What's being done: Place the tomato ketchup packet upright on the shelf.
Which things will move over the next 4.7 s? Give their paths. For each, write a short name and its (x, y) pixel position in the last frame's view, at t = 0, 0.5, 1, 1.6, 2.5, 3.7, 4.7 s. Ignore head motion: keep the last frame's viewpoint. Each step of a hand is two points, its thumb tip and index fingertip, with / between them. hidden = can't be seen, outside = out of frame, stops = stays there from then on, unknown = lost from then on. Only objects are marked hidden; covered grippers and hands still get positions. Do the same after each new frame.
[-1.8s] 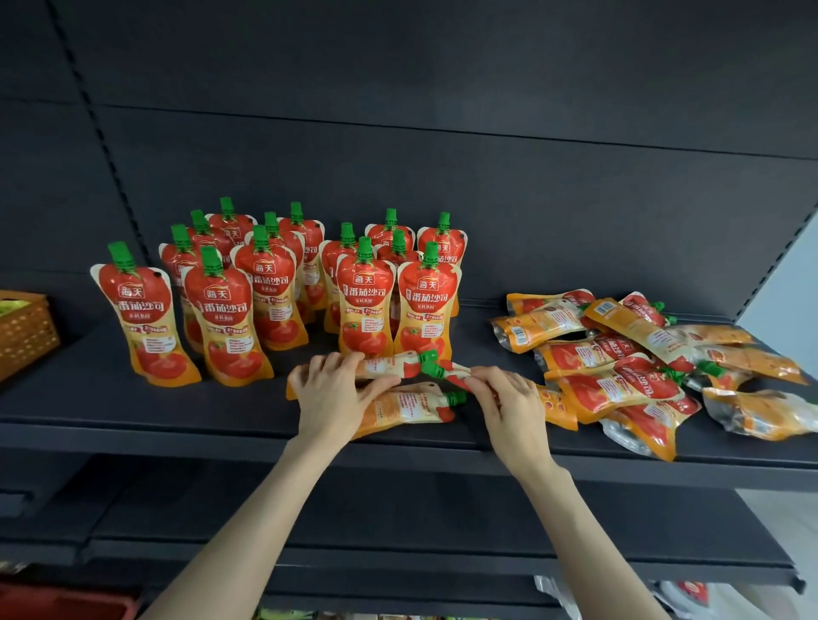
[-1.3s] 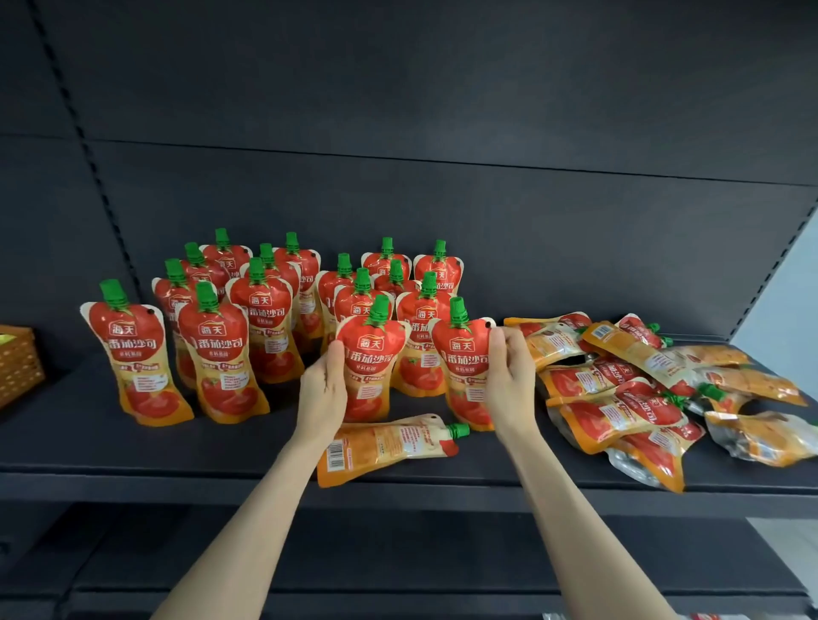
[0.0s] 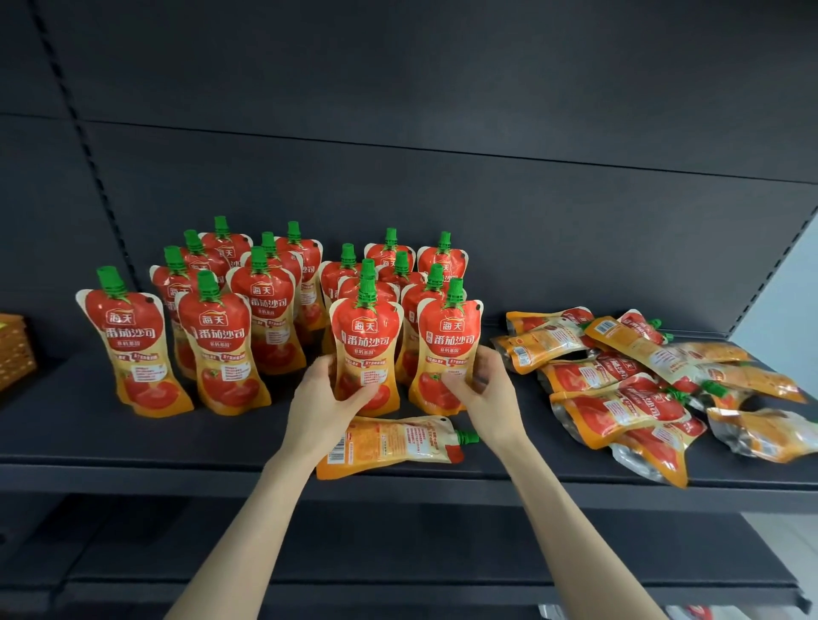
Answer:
red ketchup pouch with green cap: (366, 352) (363, 328) stops
red ketchup pouch with green cap: (390, 444) (396, 442) (529, 433) (577, 393) (449, 410) (352, 377) (347, 374)
red ketchup pouch with green cap: (622, 409) (627, 409) (636, 429) (606, 422) (543, 391) (432, 378) (423, 370)
left hand: (377, 381)/(342, 357) (437, 480)/(406, 438) (562, 450)/(534, 418) (591, 371)/(577, 387) (477, 411)/(456, 384) (357, 420)/(335, 383) (376, 468)/(369, 438)
right hand: (445, 371)/(464, 346) (554, 416)/(575, 386) (599, 448)/(600, 419) (614, 411)/(664, 385) (554, 371)/(557, 359) (415, 423)/(444, 390) (480, 440)/(480, 426)

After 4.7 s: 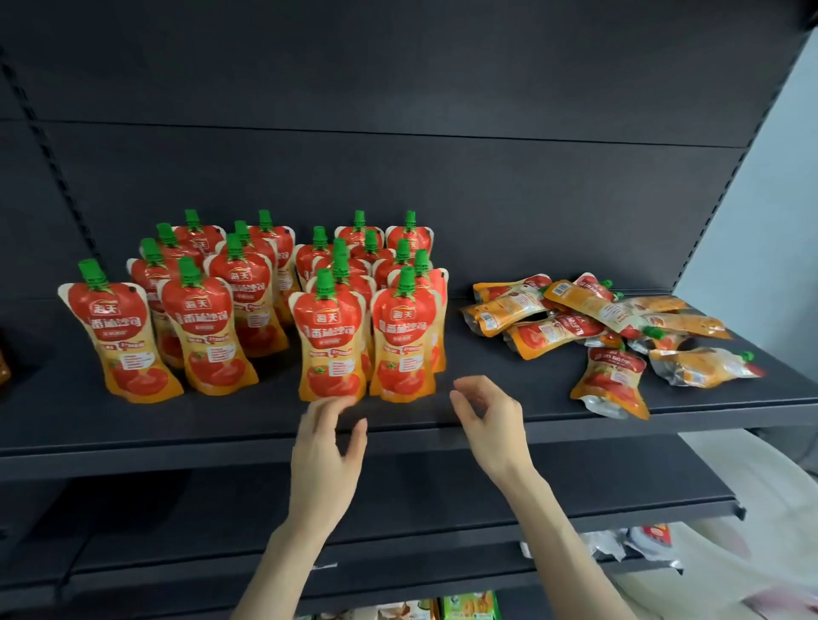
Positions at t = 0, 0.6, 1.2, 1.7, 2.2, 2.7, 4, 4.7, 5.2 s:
red ketchup pouch with green cap: (511, 288) (511, 288) (518, 285) (514, 286) (518, 254) (498, 254) (504, 253) (521, 237) (521, 237)
red ketchup pouch with green cap: (591, 286) (591, 286) (596, 285) (590, 294) (564, 264) (532, 256) (545, 256) (563, 241) (563, 241)
red ketchup pouch with green cap: (506, 311) (506, 311) (506, 311) (506, 311) (506, 311) (506, 311) (506, 311) (493, 320) (515, 295)
red ketchup pouch with green cap: (593, 307) (593, 307) (593, 307) (593, 307) (593, 307) (593, 307) (593, 307) (583, 301) (598, 272)
left hand: (364, 422)/(356, 397) (566, 355)/(568, 348) (541, 272)/(525, 266) (530, 275)/(517, 282) (502, 242)/(498, 250) (496, 249)/(483, 243) (488, 274)/(466, 266) (518, 320)/(487, 311) (519, 280)/(499, 264)
right hand: (455, 390)/(454, 378) (620, 344)/(607, 342) (579, 271)/(577, 270) (575, 279)/(589, 276) (560, 240)/(561, 224) (524, 242)/(530, 206) (534, 267)/(545, 251) (599, 316)/(593, 296) (592, 265)/(600, 256)

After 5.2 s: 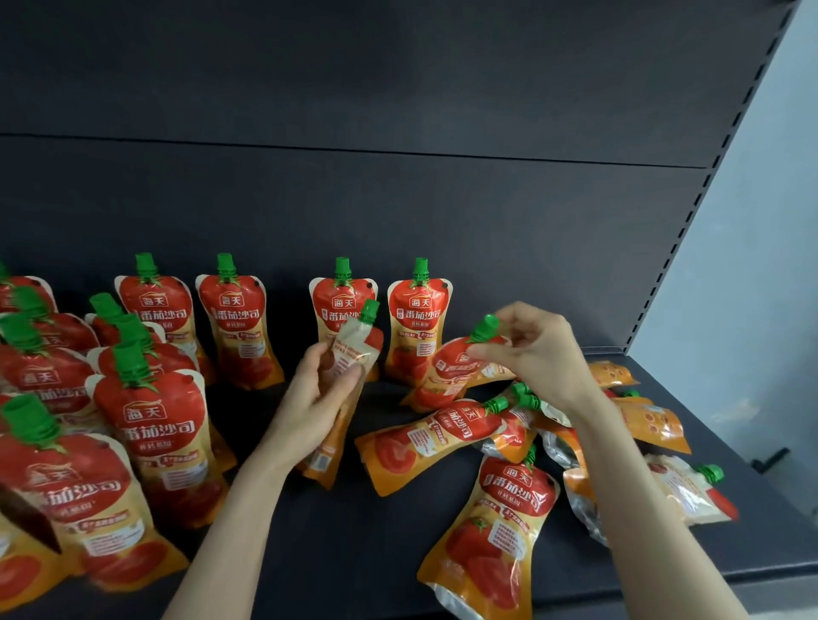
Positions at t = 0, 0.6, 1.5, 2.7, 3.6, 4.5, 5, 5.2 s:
red ketchup pouch with green cap: (339, 396) (321, 380) (330, 358) (337, 329) stops
red ketchup pouch with green cap: (458, 368) (417, 355) (407, 356) (407, 323) stops
red ketchup pouch with green cap: (428, 441) (428, 441) (428, 441) (415, 488) (343, 467) (333, 389) (331, 391) (339, 382)
red ketchup pouch with green cap: (496, 531) (496, 531) (496, 531) (468, 516) (450, 438) (422, 389) (422, 390) (428, 374)
left hand: (360, 365)/(346, 335) (353, 344)/(353, 323) (343, 359)/(328, 328) (418, 525)/(377, 471) (350, 491)/(311, 470) (342, 446)/(308, 399) (336, 458)/(291, 406) (372, 490)/(336, 437)
right hand: (465, 348)/(479, 333) (408, 334)/(417, 314) (397, 367)/(415, 325) (475, 525)/(506, 477) (440, 483)/(470, 438) (411, 448)/(439, 405) (426, 448)/(450, 407) (471, 455)/(474, 445)

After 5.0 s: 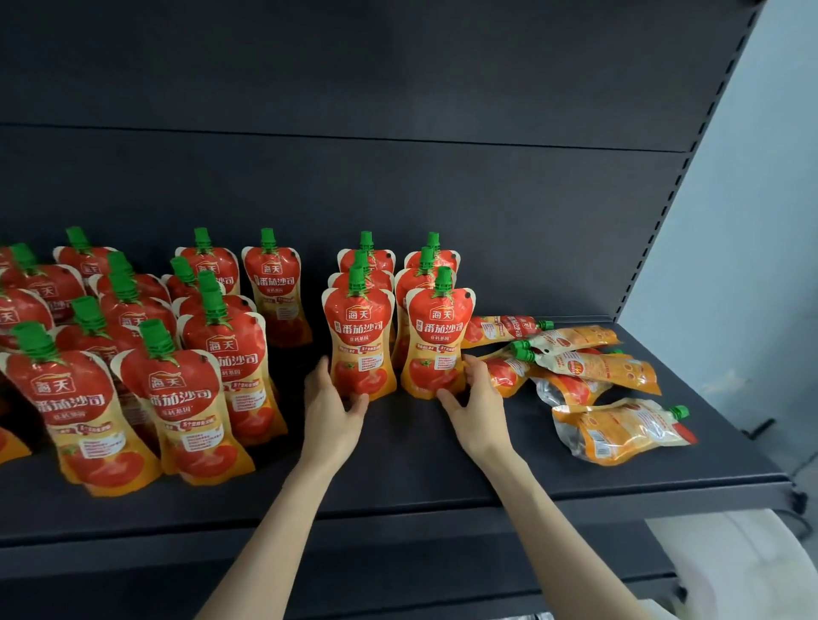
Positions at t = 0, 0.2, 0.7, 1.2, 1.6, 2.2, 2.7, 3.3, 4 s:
red ketchup pouch with green cap: (360, 340) (374, 321) stops
red ketchup pouch with green cap: (436, 339) (446, 320) stops
red ketchup pouch with green cap: (571, 339) (571, 339) (571, 339) (579, 340) (583, 326) (607, 274) (566, 360) (366, 379) (355, 367)
red ketchup pouch with green cap: (598, 367) (598, 367) (580, 365) (590, 365) (613, 355) (655, 318) (617, 342) (448, 373) (435, 366)
left hand: (365, 394)/(327, 353) (396, 415)/(367, 373) (553, 348)/(537, 331) (575, 347)/(531, 330) (587, 340)/(558, 307) (615, 228)/(602, 233) (553, 283)/(556, 284) (356, 310)/(358, 306) (360, 384)/(339, 356)
right hand: (439, 388)/(459, 356) (476, 389)/(479, 382) (591, 356)/(593, 350) (604, 370)/(596, 350) (630, 357)/(622, 347) (681, 313)/(661, 323) (627, 355)/(609, 340) (446, 382)/(454, 360) (428, 406)/(452, 371)

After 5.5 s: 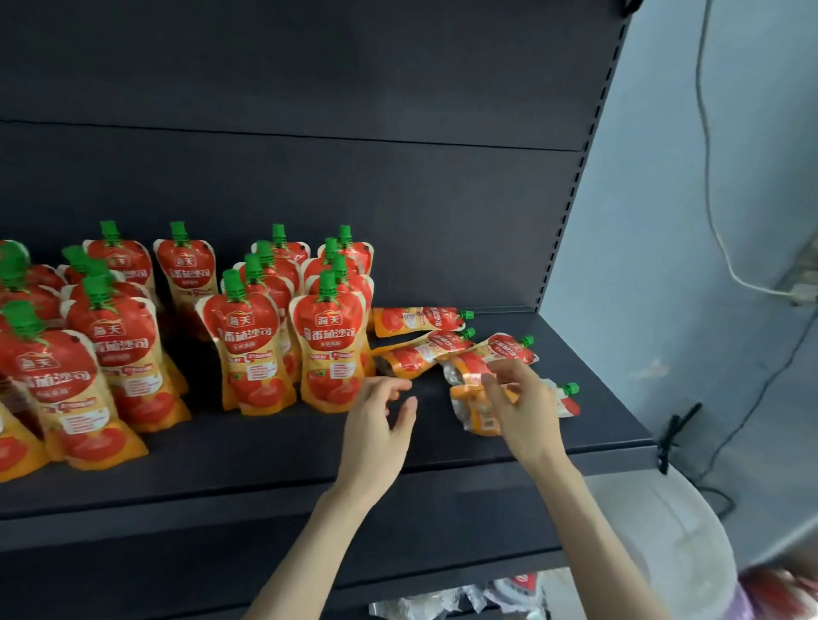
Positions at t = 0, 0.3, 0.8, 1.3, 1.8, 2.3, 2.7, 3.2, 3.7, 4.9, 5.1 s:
red ketchup pouch with green cap: (489, 358) (489, 358) (496, 357) (498, 367) (463, 402) (253, 469) (155, 465) (202, 405) (243, 379) stops
red ketchup pouch with green cap: (509, 405) (517, 403) (528, 406) (547, 397) (529, 393) (379, 431) (248, 459) (319, 407) (343, 376) stops
left hand: (412, 397)/(412, 383) (501, 390)/(479, 378) (499, 359)/(457, 339) (524, 378)/(481, 355) (496, 442)/(465, 434) (298, 524)/(262, 471) (181, 493)/(169, 443) (215, 423)/(207, 388) (256, 407)/(237, 367) (436, 402)/(435, 384) (459, 355)/(447, 337)
right hand: (484, 372)/(482, 364) (537, 387)/(533, 380) (531, 380)/(570, 359) (553, 375)/(574, 364) (538, 377)/(544, 365) (381, 402)/(382, 383) (273, 409)/(224, 405) (289, 385)/(324, 362) (315, 390)/(356, 358) (479, 359)/(475, 354) (488, 349)/(483, 345)

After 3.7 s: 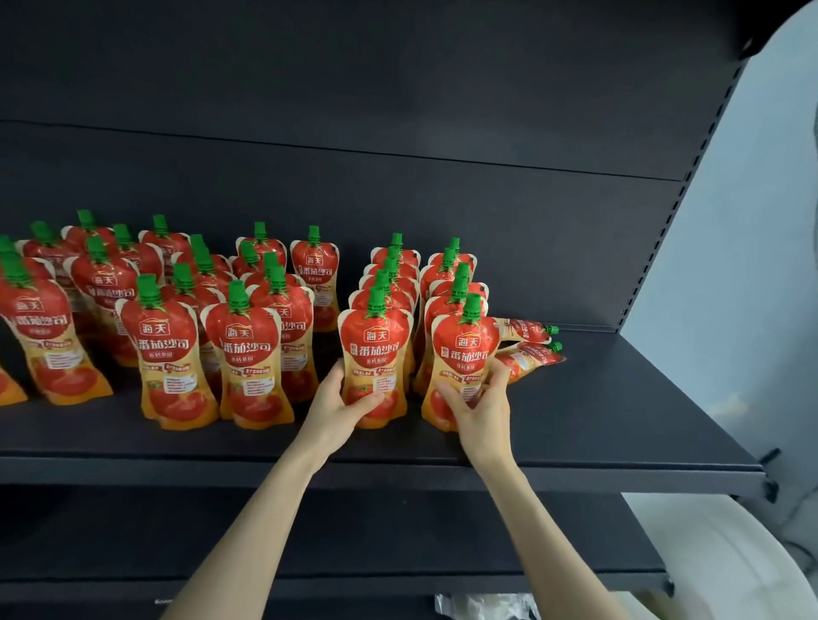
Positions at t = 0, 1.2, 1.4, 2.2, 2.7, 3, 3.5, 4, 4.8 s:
red ketchup pouch with green cap: (518, 331) (518, 331) (518, 331) (510, 330) (574, 329) (626, 361) (379, 590) outside outside
red ketchup pouch with green cap: (524, 359) (524, 359) (522, 359) (578, 378) (621, 359) (650, 356) (448, 515) (134, 472) (54, 366)
left hand: (388, 390)/(370, 353) (549, 403)/(546, 386) (558, 364)/(545, 347) (534, 328)/(509, 307) (591, 313)/(554, 311) (635, 341)/(609, 325) (398, 564)/(354, 537) outside outside
right hand: (439, 380)/(474, 356) (579, 370)/(573, 365) (582, 362)/(576, 358) (587, 347)/(598, 336) (636, 330)/(634, 326) (674, 331)/(657, 328) (463, 489)/(448, 470) (99, 446)/(98, 422) (18, 344)/(36, 325)

